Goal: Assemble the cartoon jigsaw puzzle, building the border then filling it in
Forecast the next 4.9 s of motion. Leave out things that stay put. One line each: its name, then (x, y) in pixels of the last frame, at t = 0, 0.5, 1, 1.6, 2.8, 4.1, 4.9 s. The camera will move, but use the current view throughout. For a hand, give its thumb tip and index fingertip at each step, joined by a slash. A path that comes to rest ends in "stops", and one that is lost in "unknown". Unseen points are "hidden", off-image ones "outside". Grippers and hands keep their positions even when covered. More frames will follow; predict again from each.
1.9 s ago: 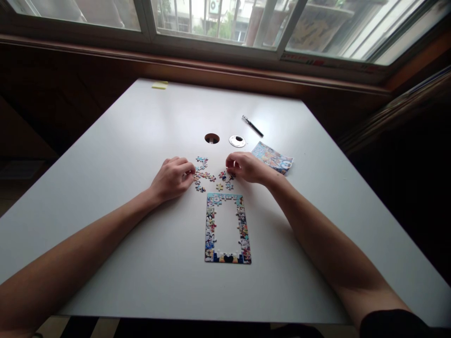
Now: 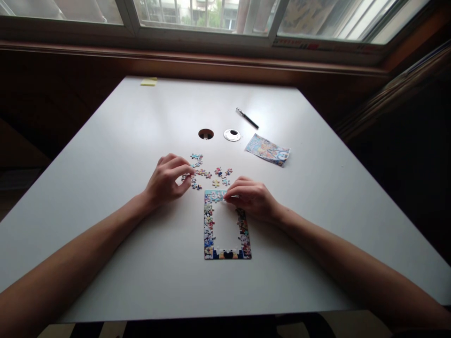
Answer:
left hand: (190, 177)/(194, 178) (209, 205)/(218, 204) (209, 206)/(218, 204) (207, 206)/(218, 204) (206, 210)/(222, 202) (202, 199)/(192, 207) (192, 177)/(194, 175)
right hand: (228, 201)/(224, 201) (228, 199)/(223, 201) (229, 199)/(224, 202) (230, 199)/(223, 201) (238, 194)/(227, 193) (235, 173)/(233, 171) (226, 179)/(222, 178)

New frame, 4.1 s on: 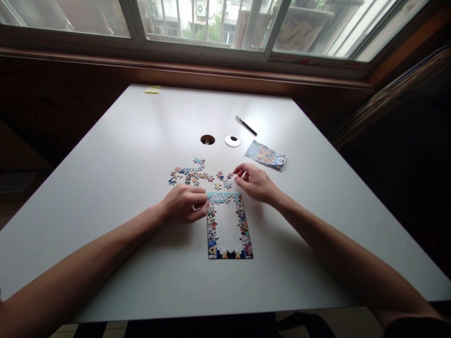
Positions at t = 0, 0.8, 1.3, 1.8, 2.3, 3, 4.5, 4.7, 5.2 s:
dark multicolored puzzle piece: hidden (198, 177) (211, 191) (228, 174) (233, 171) (230, 174) stops
left hand: (206, 201)/(196, 209) (196, 180)/(199, 179) (206, 196)/(212, 195) (187, 170)/(192, 166) (188, 171)/(194, 172) (192, 177)/(195, 178) (196, 177)/(196, 178) (195, 177)/(199, 174) (193, 176)/(195, 176)
right hand: (236, 177)/(234, 175) (228, 182)/(224, 181) (221, 200)/(211, 198) (228, 178)/(229, 173) (237, 170)/(232, 170) (235, 172)/(230, 171) stops

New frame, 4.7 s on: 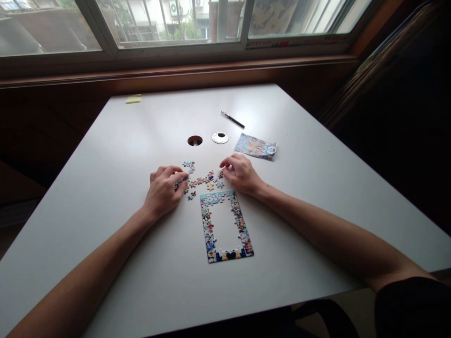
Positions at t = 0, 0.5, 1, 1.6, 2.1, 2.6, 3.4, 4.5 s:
pale blue patterned puzzle piece: hidden hidden hidden hidden hidden hidden (179, 182) (207, 191)
left hand: (185, 181)/(189, 177) (183, 181)/(185, 180) (185, 180)/(185, 180) (184, 181)/(185, 179) (182, 181)/(183, 182) (181, 181)/(184, 181) (181, 183)/(184, 181) (202, 199)/(209, 196)
right hand: (225, 169)/(221, 169) (225, 169)/(221, 169) (225, 169)/(221, 169) (225, 169)/(221, 169) (225, 169)/(221, 169) (225, 169)/(221, 169) (225, 170)/(220, 169) (210, 195)/(211, 195)

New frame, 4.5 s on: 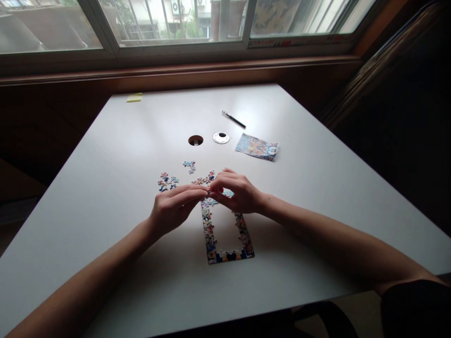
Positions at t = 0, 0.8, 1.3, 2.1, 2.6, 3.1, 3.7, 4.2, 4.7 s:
dark multicolored puzzle piece: (223, 173) (223, 173) (225, 172) (227, 170) (236, 171) hidden hidden hidden hidden
pale blue patterned puzzle piece: (209, 192) (232, 180) (232, 180) (232, 180) (232, 180) (232, 180) hidden hidden hidden
left hand: (203, 199)/(211, 196) (190, 194)/(195, 194) (192, 196)/(195, 196) (187, 182)/(192, 181) (190, 185)/(197, 181) (190, 184)/(197, 181) (190, 187)/(195, 190) (191, 187)/(195, 186) (192, 189)/(196, 185)
right hand: (212, 195)/(213, 195) (235, 179)/(240, 179) (224, 181)/(227, 181) (230, 170)/(236, 174) (238, 173)/(247, 176) (228, 163)/(236, 170) (221, 176)/(227, 180) (221, 179)/(226, 183) (221, 180)/(226, 183)

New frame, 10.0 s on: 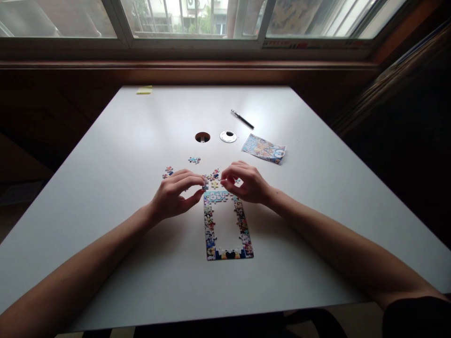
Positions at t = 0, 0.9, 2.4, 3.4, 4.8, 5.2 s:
blue and white puzzle piece: (204, 187) (199, 186) (215, 184) (232, 182) (219, 191) (220, 188)
left hand: (204, 192)/(208, 188) (201, 185)/(206, 185) (213, 194)/(216, 181) (212, 192)/(212, 182) (218, 200)/(215, 191) (219, 201)/(215, 186)
right hand: (222, 183)/(224, 183) (235, 161)/(234, 162) (218, 188)/(219, 181) (233, 185)/(233, 186) (225, 197)/(221, 192) (228, 191)/(225, 187)

